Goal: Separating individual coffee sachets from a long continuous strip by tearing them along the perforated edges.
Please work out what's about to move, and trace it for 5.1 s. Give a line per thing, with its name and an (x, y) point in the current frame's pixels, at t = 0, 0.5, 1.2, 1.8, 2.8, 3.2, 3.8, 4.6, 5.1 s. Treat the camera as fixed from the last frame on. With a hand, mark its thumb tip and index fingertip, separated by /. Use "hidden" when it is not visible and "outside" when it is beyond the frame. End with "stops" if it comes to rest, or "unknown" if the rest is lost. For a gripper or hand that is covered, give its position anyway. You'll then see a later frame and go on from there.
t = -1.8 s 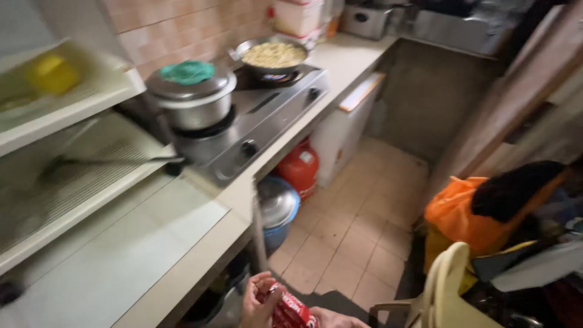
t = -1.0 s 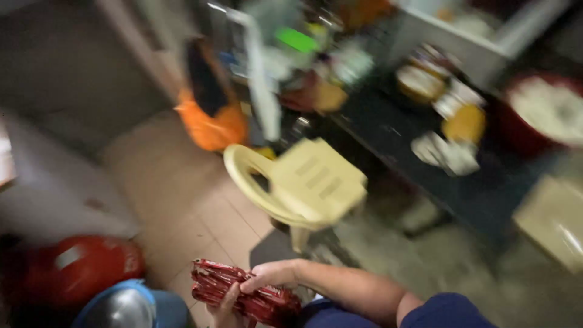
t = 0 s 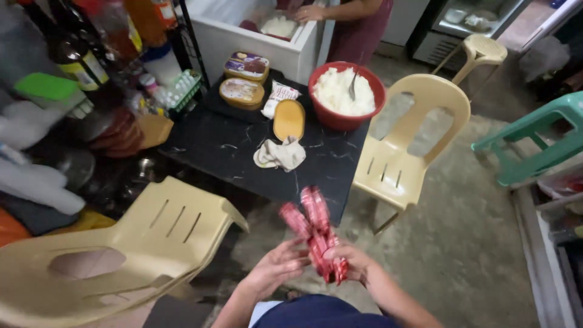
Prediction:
bundle of red coffee sachet strips: (318, 235) (335, 122) (359, 103) (312, 78) stops
long red strip of coffee sachets: hidden hidden hidden (352, 137) (350, 87) (334, 100) (328, 112) stops
crumpled white cloth: (280, 154) (280, 154) (272, 103) (283, 11) stops
left hand: (293, 262)/(299, 242) (312, 181)/(307, 168) (280, 150)/(280, 135) (291, 137)/(287, 126) (329, 93)/(336, 86) (326, 98)/(335, 87) (329, 114)/(322, 119) (328, 107)/(325, 115) (328, 113)/(325, 120)
right hand: (327, 257)/(314, 250) (352, 176)/(343, 179) (364, 165)/(358, 172) (344, 153)/(347, 154) (365, 92)/(359, 98) (338, 104)/(339, 114) (334, 110)/(335, 120) stops

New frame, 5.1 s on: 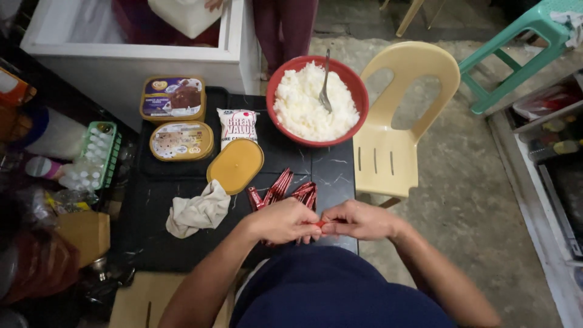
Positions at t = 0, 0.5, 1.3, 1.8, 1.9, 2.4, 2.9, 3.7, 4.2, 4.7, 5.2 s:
long red strip of coffee sachets: (319, 224) (319, 218) (318, 220) (319, 215) (319, 216) (312, 233) (289, 204) (171, 188) (220, 159) (177, 246) (202, 205)
left hand: (319, 229)/(316, 236) (320, 228)/(315, 236) (317, 227)/(312, 240) (318, 216)/(315, 230) (317, 215)/(314, 229) (320, 225)/(316, 242) (256, 208)/(251, 218) (143, 171)/(141, 169) (216, 191)/(223, 172) unknown
right hand: (325, 228)/(326, 233) (325, 226)/(323, 233) (323, 225)/(325, 234) (327, 210)/(324, 223) (327, 208)/(325, 221) (332, 228)/(328, 239) (397, 204)/(396, 217) (310, 226)/(316, 218) (259, 238)/(256, 199) (370, 221)/(368, 218) (352, 202)/(347, 213)

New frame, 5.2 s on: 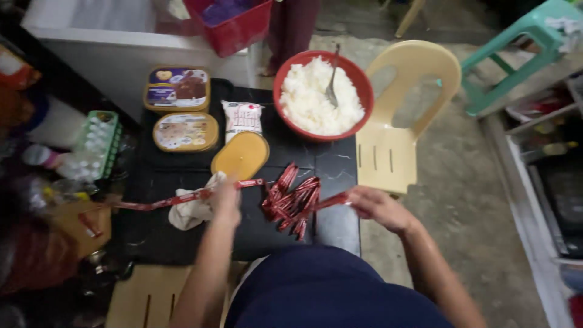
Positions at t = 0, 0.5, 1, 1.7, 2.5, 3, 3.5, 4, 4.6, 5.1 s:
long red strip of coffee sachets: (202, 194) (218, 191) (219, 185) (219, 187) (214, 190) (214, 191) (214, 195) (212, 192) (195, 200) (200, 197)
left hand: (239, 174)/(245, 177) (344, 213)/(340, 216) (332, 221)/(332, 216) (335, 217)/(331, 220) (337, 239)/(333, 234) (331, 242)/(329, 242) (342, 247)/(346, 244) (349, 218)/(338, 199) (323, 207)/(324, 212) (322, 210)/(316, 210)
right hand: (354, 197)/(348, 207) (364, 216)/(360, 222) (355, 220)/(349, 223) (342, 218)/(341, 225) (348, 244)/(347, 244) (347, 244)/(349, 248) (355, 243)/(353, 249) (346, 213)/(343, 206) (384, 203)/(382, 199) (333, 215)/(332, 212)

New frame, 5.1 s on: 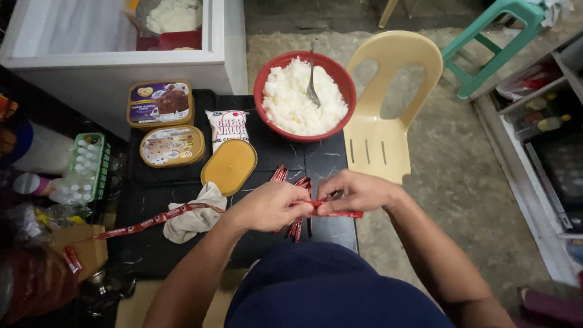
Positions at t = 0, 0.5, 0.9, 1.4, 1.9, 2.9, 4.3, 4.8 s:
long red strip of coffee sachets: (189, 208) (187, 212) (186, 216) (184, 211) (198, 208) (201, 219) (200, 224) (198, 226)
bunch of single red coffee sachets: hidden hidden hidden (342, 200) (351, 193) (330, 216) (337, 201) (379, 194)
left hand: (310, 211)/(306, 211) (312, 188)/(312, 201) (307, 180)/(310, 190) (304, 177)/(309, 176) (323, 206)/(315, 174) (310, 227)/(305, 234) (311, 195)/(306, 200) (289, 216)/(291, 218)
right hand: (321, 215)/(321, 212) (318, 190)/(317, 197) (326, 183)/(327, 193) (337, 178)/(329, 187) (337, 175)/(337, 179) (319, 225)/(319, 234) (318, 208)/(319, 203) (357, 194)/(363, 197)

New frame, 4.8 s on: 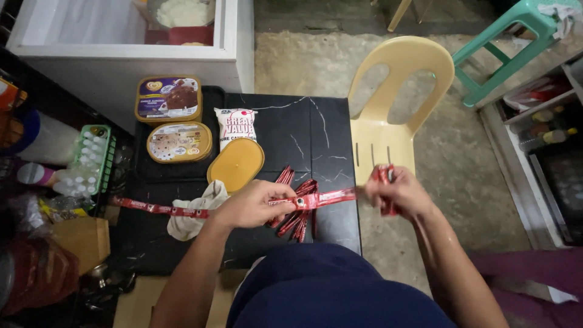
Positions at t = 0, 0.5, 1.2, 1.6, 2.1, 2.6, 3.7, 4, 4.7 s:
long red strip of coffee sachets: (202, 214) (204, 208) (209, 210) (212, 208) (214, 205) (208, 206) (207, 207) (209, 209) (224, 200)
bunch of single red coffee sachets: (386, 190) (334, 195) (334, 200) (341, 197) (338, 201) (383, 178) (349, 182) (333, 198) (339, 198)
left hand: (294, 208)/(296, 210) (303, 217)/(303, 217) (319, 216)/(315, 220) (315, 205)/(313, 206) (318, 220)/(315, 218) (304, 201)/(302, 192) (301, 213)/(301, 208) (304, 216)/(302, 209) (322, 213)/(319, 221)
right hand: (363, 188)/(370, 192) (324, 212)/(320, 207) (327, 219)/(321, 215) (323, 208)/(320, 207) (327, 214)/(326, 215) (364, 178)/(367, 178) (337, 192)/(334, 186) (321, 217)/(321, 214) (325, 214)/(321, 212)

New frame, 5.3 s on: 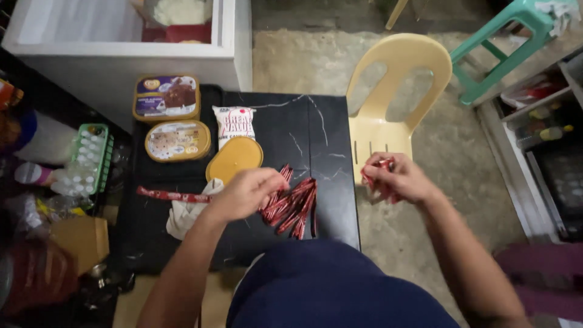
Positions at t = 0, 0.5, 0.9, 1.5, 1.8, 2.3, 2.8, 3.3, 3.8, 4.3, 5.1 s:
long red strip of coffee sachets: (200, 199) (227, 201) (214, 207) (285, 206) (236, 197) (231, 213) (202, 200) (245, 205) (267, 227) (293, 218) (232, 206)
bunch of single red coffee sachets: (381, 178) (340, 200) (354, 199) (333, 195) (333, 202) (343, 196) (399, 189) (341, 212) (354, 208) (363, 185) (331, 209)
left hand: (280, 186)/(286, 192) (314, 211)/(317, 173) (293, 219)/(295, 213) (304, 218)/(310, 207) (313, 226)/(310, 219) (313, 191)/(314, 193) (275, 183)/(275, 186) (335, 220)/(325, 186) (302, 216)/(302, 216) (297, 217)/(305, 217) (311, 219)/(304, 218)
right hand: (365, 170)/(367, 178) (320, 201)/(319, 197) (334, 207)/(338, 205) (319, 213)/(313, 207) (323, 224)/(319, 220) (324, 193)/(321, 197) (378, 177)/(375, 183) (330, 188)/(321, 194) (338, 224)/(335, 219) (337, 191)/(333, 188) (319, 221)/(317, 218)

